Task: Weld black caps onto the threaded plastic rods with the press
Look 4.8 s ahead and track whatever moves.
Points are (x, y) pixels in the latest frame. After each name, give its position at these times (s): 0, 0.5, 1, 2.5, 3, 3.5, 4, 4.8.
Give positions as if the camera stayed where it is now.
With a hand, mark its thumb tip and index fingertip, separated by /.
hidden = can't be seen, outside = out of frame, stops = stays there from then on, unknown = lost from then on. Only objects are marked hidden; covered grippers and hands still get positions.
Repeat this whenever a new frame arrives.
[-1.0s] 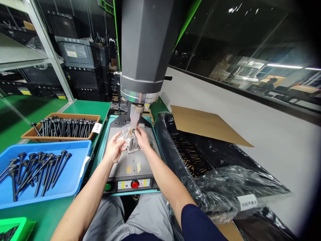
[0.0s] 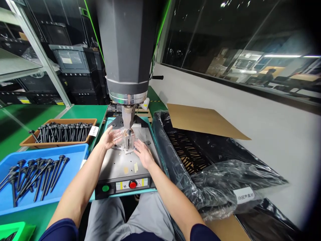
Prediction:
left hand: (113, 126)/(119, 130) (118, 127)/(118, 126) (115, 126)/(116, 126) (113, 125)/(114, 127) (112, 134)/(115, 135) (115, 135)/(112, 132) (115, 135)/(113, 135) (115, 135)/(113, 136)
right hand: (141, 145)/(137, 141) (138, 142)/(134, 144) (138, 146)/(135, 145) (141, 128)/(141, 125) (142, 127)/(141, 126) (140, 127)/(141, 124) (142, 126)/(142, 127) (145, 130)/(145, 131)

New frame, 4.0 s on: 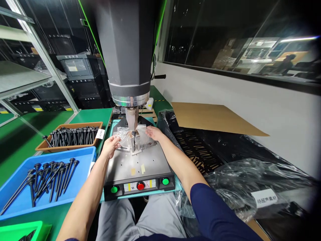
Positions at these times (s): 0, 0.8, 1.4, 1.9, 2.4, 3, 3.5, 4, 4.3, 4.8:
clear plastic film: (132, 135) (133, 137) (132, 138) (132, 138) (132, 138) (132, 138) (131, 142) (128, 142) stops
left hand: (120, 137)/(119, 137) (121, 137)/(119, 138) (109, 161)/(104, 157) (114, 191)/(106, 178) (111, 188)/(107, 178) (124, 153)/(119, 147) (127, 152)/(126, 148) (126, 149)/(124, 142) (126, 146)/(125, 138) (125, 146)/(123, 137)
right hand: (147, 127)/(147, 127) (150, 130)/(151, 132) (165, 151)/(166, 149) (168, 183)/(172, 172) (167, 183)/(172, 172) (167, 181)/(171, 172) (130, 172)/(130, 170) (141, 138)/(139, 137) (133, 135)/(133, 131) (133, 135)/(135, 133)

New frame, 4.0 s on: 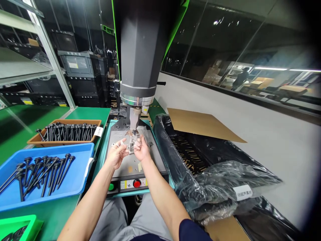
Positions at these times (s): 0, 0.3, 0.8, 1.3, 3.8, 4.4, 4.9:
black threaded rod with cap: (134, 139) (134, 139) (136, 139) (136, 174) hidden hidden hidden
left hand: (128, 145)/(125, 139) (129, 142)/(126, 135) (128, 142)/(125, 134) (119, 159)/(116, 154) outside unknown
right hand: (141, 136)/(139, 135) (133, 133)/(134, 130) (134, 133)/(135, 131) (133, 168)/(135, 160) unknown

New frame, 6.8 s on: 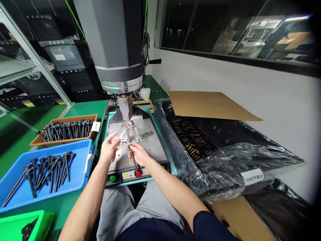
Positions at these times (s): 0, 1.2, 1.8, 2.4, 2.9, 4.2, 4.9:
black threaded rod: (134, 161) (130, 132) stops
small black cap: (130, 146) (129, 125) stops
left hand: (121, 138)/(117, 133) (113, 135)/(109, 128) (113, 136)/(109, 129) (113, 140)/(109, 131) (114, 142)/(109, 133) (105, 156)/(96, 150) (111, 176)/(105, 168)
right hand: (128, 145)/(130, 144) (128, 124)/(128, 121) (133, 128)/(135, 123) (142, 130)/(146, 127) (142, 133)/(146, 130) (159, 149)/(162, 144) (163, 167)/(168, 157)

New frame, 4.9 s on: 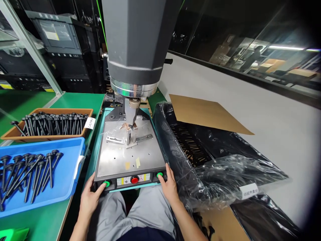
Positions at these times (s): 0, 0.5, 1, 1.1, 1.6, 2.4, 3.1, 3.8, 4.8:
clear plastic film: (125, 132) (125, 132) (125, 132) (123, 135) (117, 136) (118, 140) (116, 139) (124, 134) (124, 134)
black threaded rod: (130, 135) (130, 135) (130, 135) (130, 135) (130, 135) (130, 132) (132, 164) (135, 168) (22, 184)
small black cap: (130, 127) hidden hidden hidden hidden (131, 125) (136, 152) (135, 166) (62, 167)
left hand: (104, 182)/(97, 172) (112, 164)/(108, 158) (120, 144)/(115, 140) (121, 145)/(117, 141) (112, 142)/(110, 144) (114, 136)/(112, 139) (115, 142)/(113, 144) (134, 177)/(134, 172) (39, 172)/(36, 172)
right hand: (161, 175)/(166, 164) (159, 175)/(166, 163) (160, 176)/(166, 163) (160, 176)/(166, 163) (158, 173)/(161, 164) (129, 127)/(129, 123) (132, 154)/(134, 153) (130, 172)/(135, 164) (130, 181)/(130, 177)

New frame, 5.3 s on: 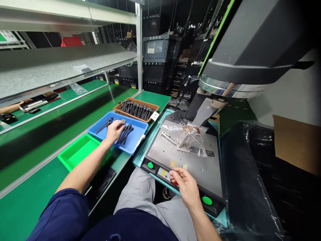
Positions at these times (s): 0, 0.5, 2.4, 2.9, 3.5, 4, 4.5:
black threaded rod: hidden hidden hidden hidden outside (189, 192) (188, 190)
small black cap: hidden hidden hidden hidden (178, 182) (176, 174) (179, 175)

